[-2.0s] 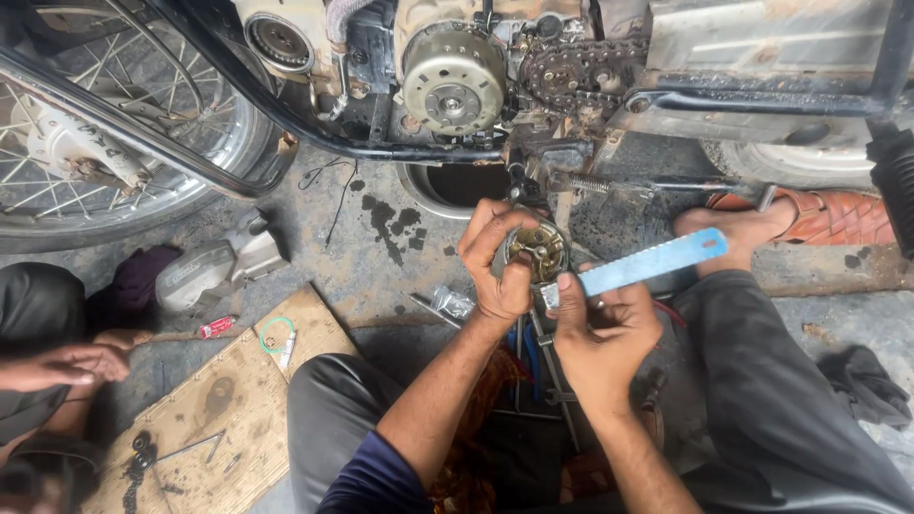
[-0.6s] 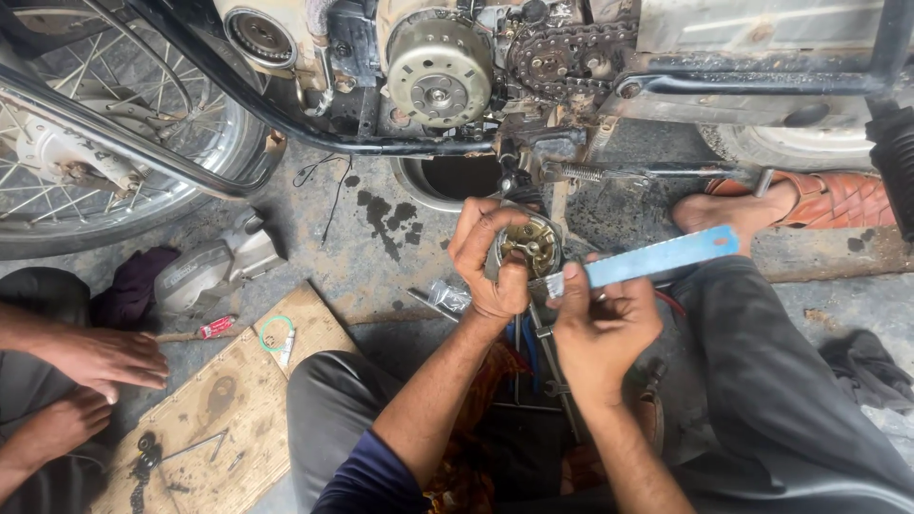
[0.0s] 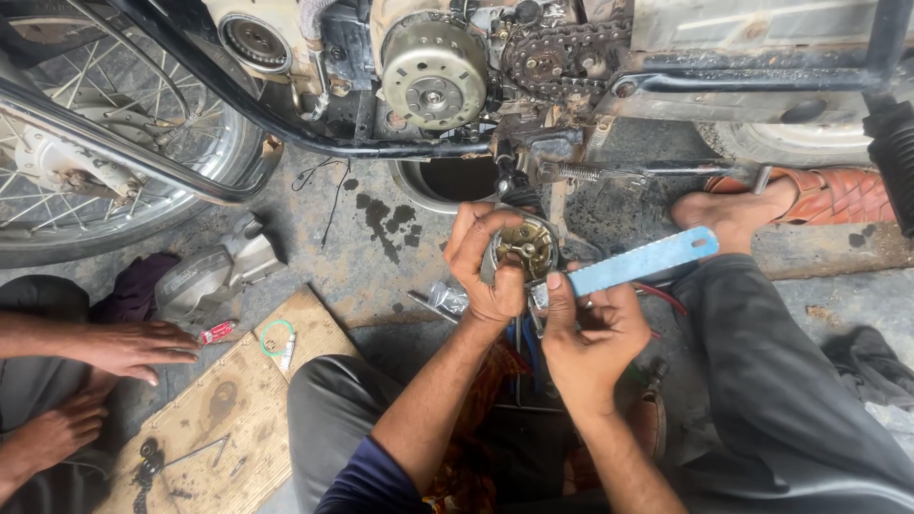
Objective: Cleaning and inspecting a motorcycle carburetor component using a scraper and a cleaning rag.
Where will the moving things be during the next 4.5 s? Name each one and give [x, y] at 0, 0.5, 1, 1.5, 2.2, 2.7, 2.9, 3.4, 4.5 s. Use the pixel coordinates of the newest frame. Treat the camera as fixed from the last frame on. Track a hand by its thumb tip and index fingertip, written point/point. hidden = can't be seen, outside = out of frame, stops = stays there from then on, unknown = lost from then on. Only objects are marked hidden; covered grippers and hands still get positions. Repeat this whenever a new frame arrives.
blue hacksaw blade scraper: [628, 266] [639, 266] [640, 266] [640, 250] [649, 241] [645, 247] [645, 247] [648, 244] [604, 354]
left hand: [512, 260]/[517, 219] [511, 263]/[517, 219] [512, 260]/[518, 222] [513, 253]/[528, 215] [518, 250]/[532, 214] [516, 249]/[531, 211] [517, 248]/[531, 209] [514, 247]/[533, 213] [508, 252]/[536, 214]
right hand: [555, 278]/[572, 269] [564, 275]/[585, 265] [566, 273]/[586, 265] [570, 266]/[586, 257] [580, 260]/[594, 254] [572, 263]/[588, 256] [572, 263]/[589, 256] [576, 259]/[593, 253] [578, 294]/[573, 288]

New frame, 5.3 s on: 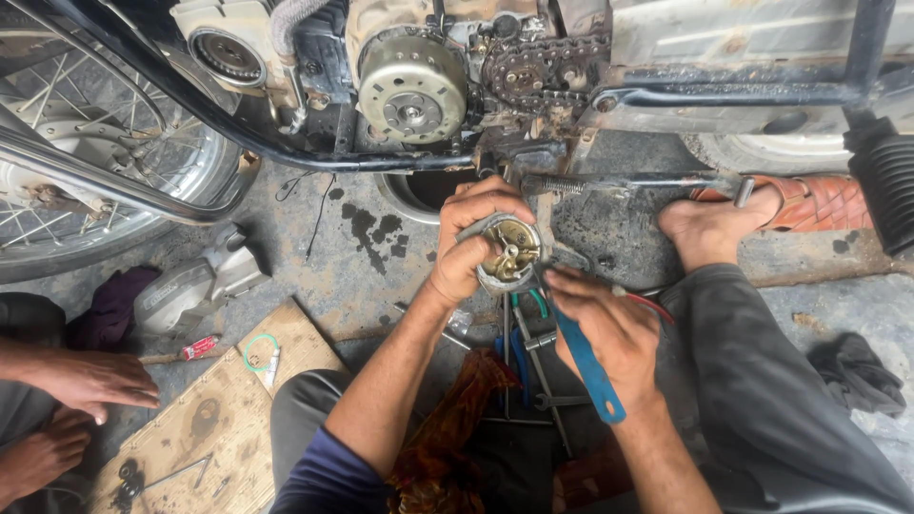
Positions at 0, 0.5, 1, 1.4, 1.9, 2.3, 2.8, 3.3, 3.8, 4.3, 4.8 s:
blue hacksaw blade scraper: [584, 356] [585, 347] [577, 343] [566, 357] [567, 342] [553, 362] [545, 369] [547, 365] [555, 356] [547, 373] [555, 367]
right hand: [564, 296]/[559, 299] [568, 293]/[561, 286] [568, 293]/[561, 283] [558, 302]/[552, 295] [557, 289]/[558, 287] [555, 307]/[549, 297] [543, 319]/[542, 300] [550, 307]/[546, 302] stops

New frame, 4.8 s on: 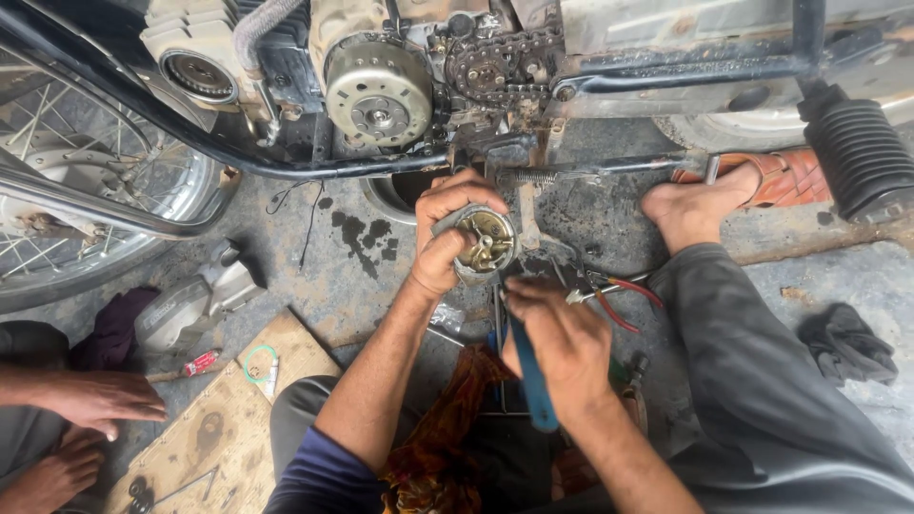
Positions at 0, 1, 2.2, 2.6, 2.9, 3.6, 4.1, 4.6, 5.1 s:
round metal cover holding bolts: [481, 240] [481, 251] [480, 246] [477, 248] [476, 255] [475, 250] [476, 247] [471, 248] [472, 257]
blue hacksaw blade scraper: [528, 366] [551, 358] [545, 353] [555, 338] [551, 345] [561, 322] [555, 314] [560, 320] [564, 328]
left hand: [469, 247]/[502, 208] [471, 249]/[514, 221] [465, 239]/[514, 214] [459, 244]/[521, 195] [461, 248]/[526, 183] [464, 242]/[526, 192] [467, 236]/[508, 208] [470, 240]/[529, 190] [464, 248]/[539, 193]
right hand: [524, 310]/[518, 301] [538, 316]/[528, 294] [536, 298]/[531, 294] [533, 297]/[529, 278] [533, 307]/[527, 288] [540, 274]/[536, 273] [536, 274]/[529, 265] [523, 287]/[521, 274] [521, 274]/[527, 281]

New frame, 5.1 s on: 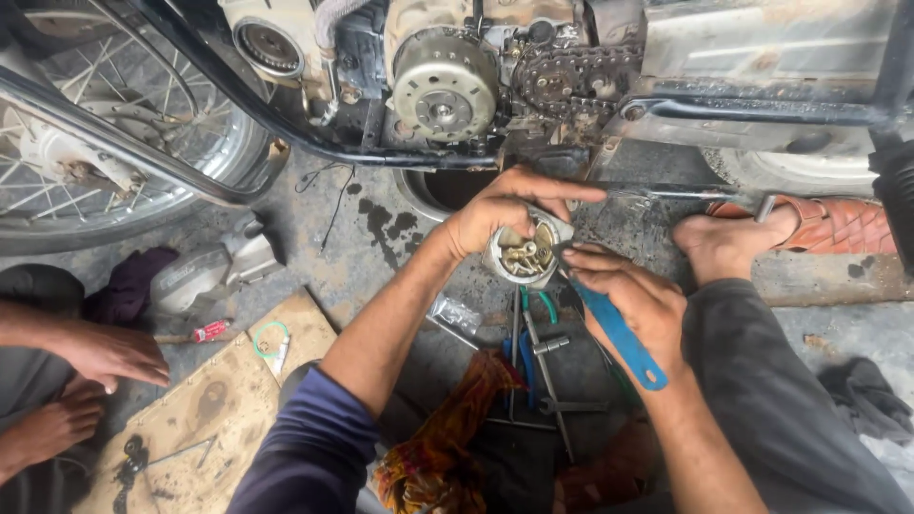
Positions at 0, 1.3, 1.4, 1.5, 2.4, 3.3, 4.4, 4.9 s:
round metal cover holding bolts: [524, 247] [523, 248] [526, 255] [525, 254] [527, 250] [531, 230] [404, 337] [426, 377]
blue hacksaw blade scraper: [614, 328] [613, 291] [626, 317] [623, 307] [620, 292] [671, 356] [498, 406] [500, 343]
orange patterned rag: [447, 437] [447, 437] [447, 437] [447, 437] [447, 437] [447, 437] [471, 449] [463, 422]
left hand: [519, 236]/[600, 192] [518, 240]/[594, 198] [520, 241]/[601, 197] [521, 241]/[598, 202] [522, 235]/[598, 196] [536, 200]/[590, 160] [332, 317]/[403, 301] [402, 349]/[432, 341]
right hand: [574, 270]/[582, 277] [578, 275]/[573, 254] [583, 274]/[586, 270] [582, 274]/[578, 259] [581, 256]/[581, 247] [603, 340]/[615, 336] [488, 425]/[487, 425] [460, 360]/[470, 357]

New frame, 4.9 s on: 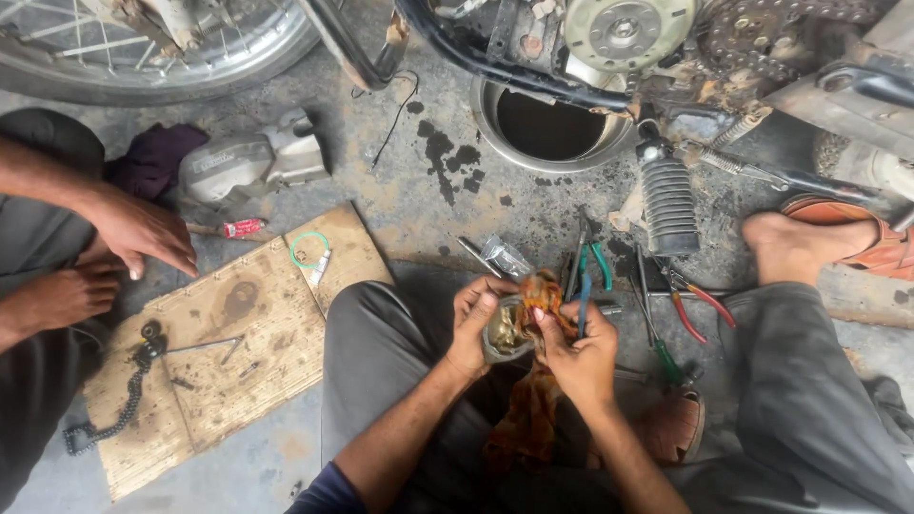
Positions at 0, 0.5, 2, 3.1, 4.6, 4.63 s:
round metal cover holding bolts: [508, 328] [508, 336] [574, 343] [746, 136] [740, 147] [742, 146]
blue hacksaw blade scraper: [583, 306] [718, 316] [641, 331] [881, 249] [823, 193] [828, 185]
orange patterned rag: [533, 378] [596, 360] [767, 339] stops
left hand: [490, 297]/[514, 293] [463, 305]/[524, 304] [515, 286]/[564, 278] [737, 113]/[756, 94] [720, 159]/[751, 108] [720, 159]/[752, 109]
right hand: [537, 317]/[546, 314] [660, 317]/[670, 292] [609, 332]/[603, 322] [811, 229]/[810, 218] [747, 178]/[739, 189] [753, 175]/[744, 187]

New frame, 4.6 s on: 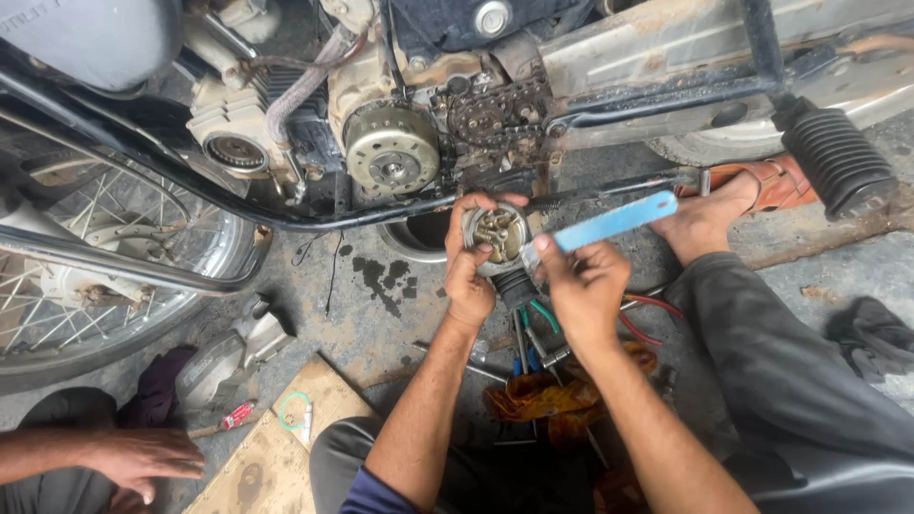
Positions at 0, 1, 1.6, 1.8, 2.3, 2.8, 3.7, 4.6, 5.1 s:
blue hacksaw blade scraper: [600, 227] [595, 243] [602, 236] [606, 234] [597, 243] [594, 241] [593, 254] stops
left hand: [483, 254]/[491, 208] [484, 255]/[486, 211] [484, 260]/[485, 211] [488, 259]/[489, 210] [484, 258]/[487, 210] [484, 259]/[486, 210] [460, 240]/[482, 216] [467, 244]/[484, 215] [469, 248]/[484, 214]
right hand: [540, 242]/[544, 252] [537, 244]/[544, 269] [542, 237]/[551, 267] [544, 240]/[549, 263] [535, 252]/[537, 255] [531, 257]/[533, 256] [528, 260]/[532, 266] [522, 265]/[529, 266] [527, 262]/[538, 270]

